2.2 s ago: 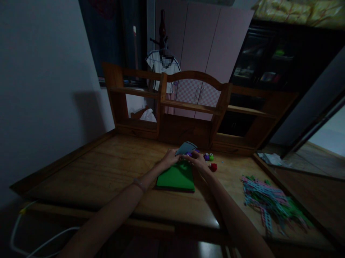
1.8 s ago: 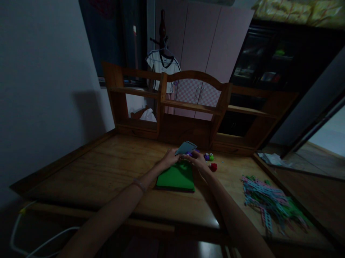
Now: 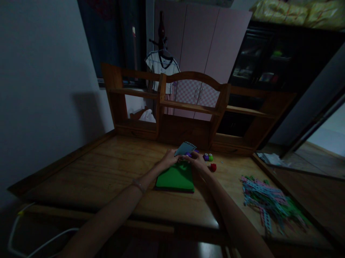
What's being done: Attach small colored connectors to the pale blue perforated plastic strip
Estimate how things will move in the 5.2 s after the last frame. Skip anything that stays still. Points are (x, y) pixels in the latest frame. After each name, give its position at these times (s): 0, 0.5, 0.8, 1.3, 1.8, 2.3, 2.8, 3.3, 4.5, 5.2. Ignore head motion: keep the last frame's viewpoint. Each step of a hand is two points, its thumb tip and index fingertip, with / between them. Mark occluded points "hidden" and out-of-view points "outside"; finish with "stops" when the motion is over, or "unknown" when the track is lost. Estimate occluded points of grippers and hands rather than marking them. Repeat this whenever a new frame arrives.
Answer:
small purple craft punch: (189, 155) (190, 155) (189, 154) (189, 152) (191, 152) (195, 151) (196, 152) (193, 152) hidden hidden
right hand: (185, 157)/(185, 154) (186, 156)/(186, 154) (187, 156)/(187, 154) (188, 154)/(187, 155) (196, 148)/(191, 153) (200, 146)/(194, 155) (197, 147)/(192, 153) (196, 147)/(192, 148) unknown

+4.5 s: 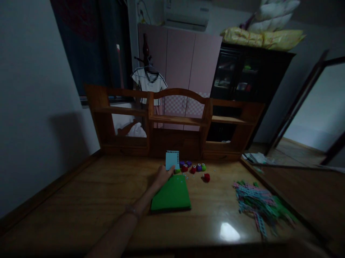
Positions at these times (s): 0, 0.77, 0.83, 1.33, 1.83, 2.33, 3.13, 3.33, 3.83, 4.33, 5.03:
pale blue perforated sheet: (172, 160) (171, 160) (172, 160) (175, 162) (175, 162) (176, 165) (175, 168) stops
small purple craft punch: hidden hidden hidden (194, 163) (188, 165) (183, 167) stops
left hand: (174, 166)/(173, 173) (174, 166)/(172, 174) (174, 167)/(173, 173) (176, 169)/(176, 173) (177, 169)/(176, 174) (175, 166)/(176, 167) (169, 161)/(170, 160) stops

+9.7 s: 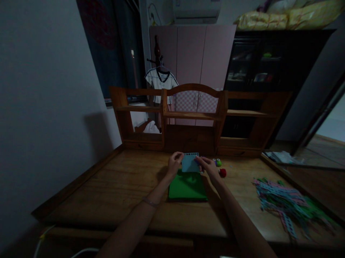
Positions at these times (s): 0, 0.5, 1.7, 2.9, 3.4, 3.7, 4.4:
pale blue perforated sheet: (190, 163) (190, 163) (190, 164) (191, 158) (191, 155) (190, 155) hidden
left hand: (183, 155)/(184, 155) (182, 154)/(183, 157) (183, 154)/(183, 157) (190, 158)/(190, 157) (193, 162)/(194, 161) (193, 162)/(195, 161) unknown
right hand: (199, 159)/(197, 163) (200, 159)/(197, 163) (199, 159)/(195, 162) (202, 156)/(197, 159) (205, 154)/(199, 156) (206, 153)/(198, 155) (199, 157)/(198, 159)

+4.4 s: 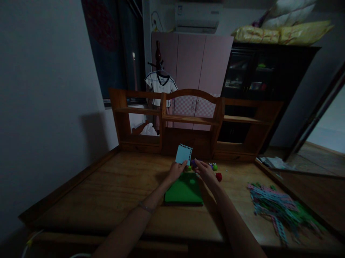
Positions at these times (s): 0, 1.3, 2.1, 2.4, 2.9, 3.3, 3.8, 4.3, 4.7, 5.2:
pale blue perforated sheet: hidden (190, 158) (190, 160) (191, 160) (191, 161) (191, 162) (183, 153) stops
small purple craft punch: (194, 163) (191, 166) (191, 167) (191, 166) (192, 167) (192, 167) (192, 166) (201, 165) (200, 167) (199, 169)
right hand: (196, 161)/(195, 163) (192, 168)/(191, 168) (191, 169)/(190, 167) (192, 169)/(190, 167) (192, 169)/(190, 167) (192, 169)/(190, 168) (194, 163)/(192, 166) (204, 161)/(200, 161) (200, 164)/(200, 166) (197, 168)/(198, 168)

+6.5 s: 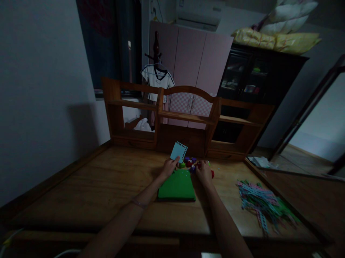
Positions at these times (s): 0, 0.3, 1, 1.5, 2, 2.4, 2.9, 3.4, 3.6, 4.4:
small red craft punch: (197, 166) (197, 166) (195, 158) (191, 159) (188, 161) stops
right hand: (199, 166)/(198, 162) (199, 167)/(199, 162) (194, 161)/(194, 155) (195, 160)/(192, 157) (192, 160)/(189, 161) stops

